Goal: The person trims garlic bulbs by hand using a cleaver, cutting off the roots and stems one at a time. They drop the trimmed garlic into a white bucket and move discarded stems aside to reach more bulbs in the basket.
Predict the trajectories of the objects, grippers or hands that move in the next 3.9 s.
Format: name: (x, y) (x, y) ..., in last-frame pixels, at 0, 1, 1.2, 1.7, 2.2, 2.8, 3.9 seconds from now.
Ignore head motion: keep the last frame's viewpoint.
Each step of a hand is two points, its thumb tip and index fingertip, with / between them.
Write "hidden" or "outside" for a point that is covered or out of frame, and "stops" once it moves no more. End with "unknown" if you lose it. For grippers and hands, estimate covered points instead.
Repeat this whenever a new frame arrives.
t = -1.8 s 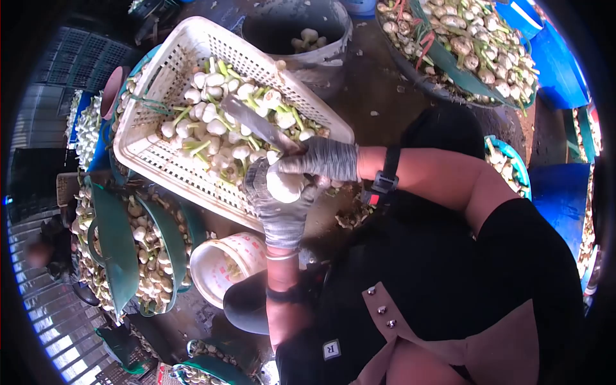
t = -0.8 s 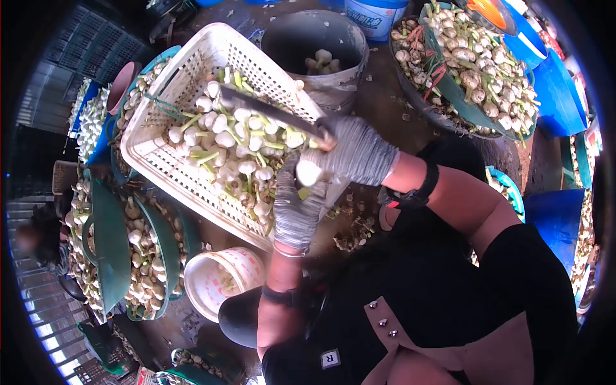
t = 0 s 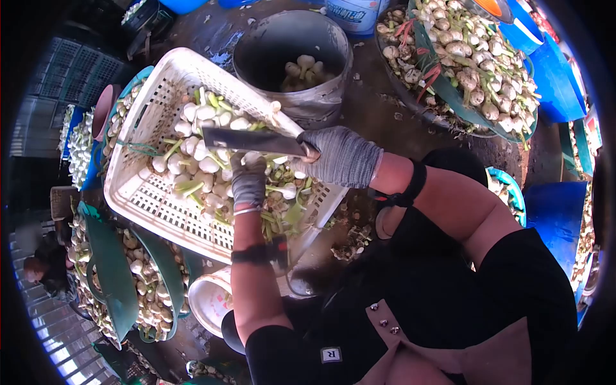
steel cleaver: (260, 141) (242, 207) (259, 173) (269, 259) (275, 200) (258, 192) (243, 189)
white garlic bulb: (252, 159) (256, 221) (257, 239) (259, 227) (261, 255) hidden hidden
left hand: (264, 162)/(256, 155) (291, 235)/(270, 218) (269, 254)/(251, 217) (275, 240)/(267, 227) (278, 250)/(254, 243) (157, 303)/(148, 294) (188, 183)/(182, 182)
right hand: (298, 164)/(303, 151) (273, 236)/(287, 221) (266, 216)/(273, 219) (306, 237)/(306, 229) (316, 211)/(313, 205) (293, 211)/(295, 185) (282, 206)/(295, 193)

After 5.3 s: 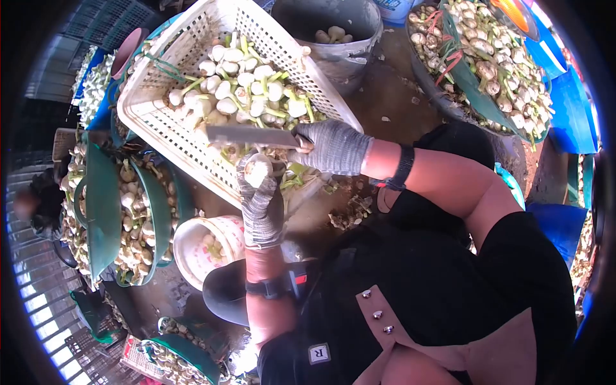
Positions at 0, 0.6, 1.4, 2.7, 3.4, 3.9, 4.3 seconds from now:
steel cleaver: (258, 138) (279, 197) (270, 108) (271, 191) (266, 189) (272, 137) hidden
white garlic bulb: hidden hidden hidden (260, 174) (254, 171) (252, 176) (207, 198)
left hand: (271, 180)/(261, 157) (277, 193)/(261, 179) (235, 140)/(229, 131) (276, 179)/(264, 168) (268, 170)/(249, 159) (266, 176)/(240, 160) (205, 206)/(205, 193)
right hand: (293, 157)/(301, 148) (320, 175)/(311, 170) (297, 135)/(309, 129) (311, 177)/(305, 168) (306, 175)/(302, 168) (306, 153)/(310, 146) (312, 187)/(314, 174)

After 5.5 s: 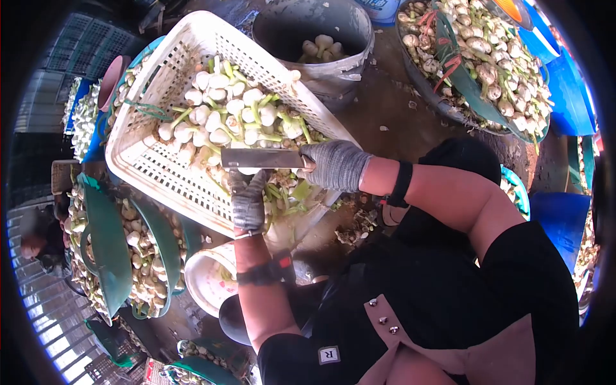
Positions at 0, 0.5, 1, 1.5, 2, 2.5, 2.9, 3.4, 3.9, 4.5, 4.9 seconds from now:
steel cleaver: (266, 159) (272, 232) (260, 165) (271, 228) (263, 148) (273, 168) (264, 157) (274, 142) (282, 241) (267, 180) (273, 233)
white garlic bulb: (249, 169) (261, 208) (274, 220) hidden hidden hidden hidden hidden hidden hidden hidden
white garlic bulb: hidden hidden hidden hidden hidden hidden (268, 204) (278, 210) (271, 206) (256, 224) (262, 217)
left hand: (260, 170)/(247, 155) (278, 221)/(260, 206) (306, 217)/(262, 200) (277, 218)/(270, 206) (256, 181)/(245, 174) (247, 170)/(253, 162) (272, 212)/(271, 200) (298, 223)/(270, 192) (292, 229)/(279, 221) (285, 227)/(245, 214) (285, 215)/(251, 206)
right hand: (302, 174)/(314, 165) (312, 212)/(307, 203) (287, 207)/(294, 209) (311, 227)/(301, 203) (284, 184)/(297, 177) (306, 179)/(320, 168) (294, 188)/(310, 178) (284, 185)/(295, 192) (328, 212)/(314, 202) (306, 194)/(310, 182) (318, 221)/(316, 212)

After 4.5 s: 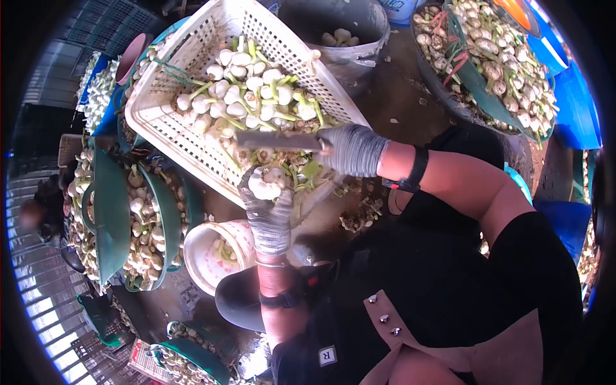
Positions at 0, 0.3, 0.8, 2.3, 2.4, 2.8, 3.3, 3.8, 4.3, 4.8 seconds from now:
steel cleaver: (282, 141) (282, 194) (289, 117) (290, 189) (307, 133) (288, 118) (301, 139) (305, 58) (300, 104) (280, 122)
white garlic bulb: (267, 182) (273, 176) (176, 250) hidden hidden hidden hidden hidden hidden hidden
white garlic bulb: hidden hidden hidden (283, 172) (286, 185) (303, 157) hidden hidden hidden hidden
left hand: (294, 188)/(257, 172) (296, 176)/(264, 164) (184, 233)/(158, 237) (296, 184)/(288, 169) (306, 182)/(285, 169) (286, 161)/(288, 142) (245, 202)/(239, 190) (313, 129)/(307, 126) (308, 128)/(307, 119) (293, 171)/(285, 161)
right hand: (318, 158)/(322, 148) (328, 185)/(327, 177) (321, 143)/(326, 137) (325, 170)/(316, 160) (330, 159)/(329, 147) (301, 165)/(296, 146) (330, 156)/(341, 147) (317, 103)/(326, 104) (330, 122)/(341, 119) (304, 155)/(314, 145)

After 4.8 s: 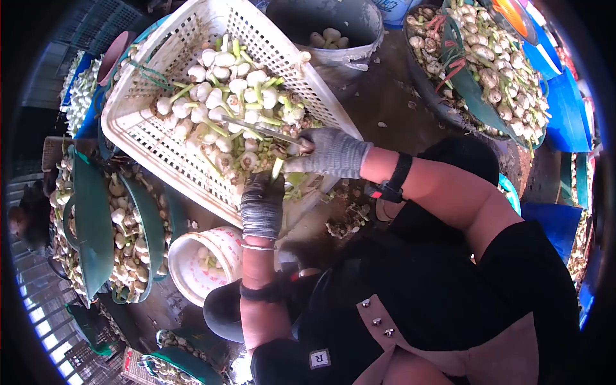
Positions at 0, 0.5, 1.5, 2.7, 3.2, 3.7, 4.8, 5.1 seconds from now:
steel cleaver: (266, 132) (272, 129) (278, 110) (256, 169) (266, 138) (289, 112) (281, 207) (277, 138)
white garlic bulb: (273, 177) (255, 178) hidden hidden hidden hidden hidden hidden
large white garlic bulb: hidden hidden hidden (270, 186) (271, 190) (255, 179) (268, 189) (257, 207)
left hand: (279, 183)/(271, 172) (272, 183)/(257, 163) (196, 257)/(166, 248) (254, 172)/(252, 154) (281, 192)/(280, 187) (289, 194)/(260, 168) (284, 206)/(281, 192) (288, 209)/(265, 191)
right hand: (293, 169)/(302, 157) (290, 162)/(299, 163) (307, 137)/(320, 129) (298, 165)/(298, 153) (302, 178)/(313, 164) (287, 151)/(298, 159) (323, 183)/(314, 172) (317, 155)/(322, 147)

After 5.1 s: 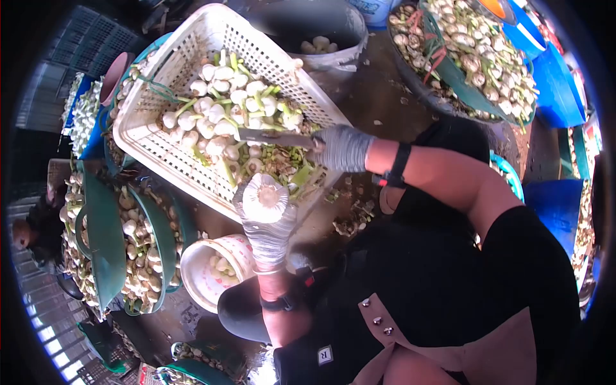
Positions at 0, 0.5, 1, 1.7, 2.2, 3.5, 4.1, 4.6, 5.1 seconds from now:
steel cleaver: (279, 140) (275, 189) (282, 100) (291, 82) (268, 183) (263, 171) (262, 138) (317, 31) (261, 106)
large white garlic bulb: (265, 198) (258, 175) (293, 150) hidden hidden hidden hidden hidden hidden
white garlic bulb: hidden hidden hidden hidden (255, 171) (290, 192) (295, 168) (318, 6) hidden
left hand: (294, 198)/(272, 183) (285, 184)/(253, 174) (312, 178)/(263, 155) (230, 143)/(207, 146) (264, 193)/(256, 176) (291, 186)/(278, 170) (295, 189)/(291, 171) (224, 122)/(216, 134) (267, 152)/(261, 141)
right hand: (317, 152)/(321, 144) (315, 172)/(316, 168) (288, 129)/(290, 150) (305, 123)/(304, 125) (313, 166)/(304, 156) (298, 194)/(287, 168) (295, 177)/(292, 156) (312, 67)/(310, 56) (291, 125)/(298, 116)

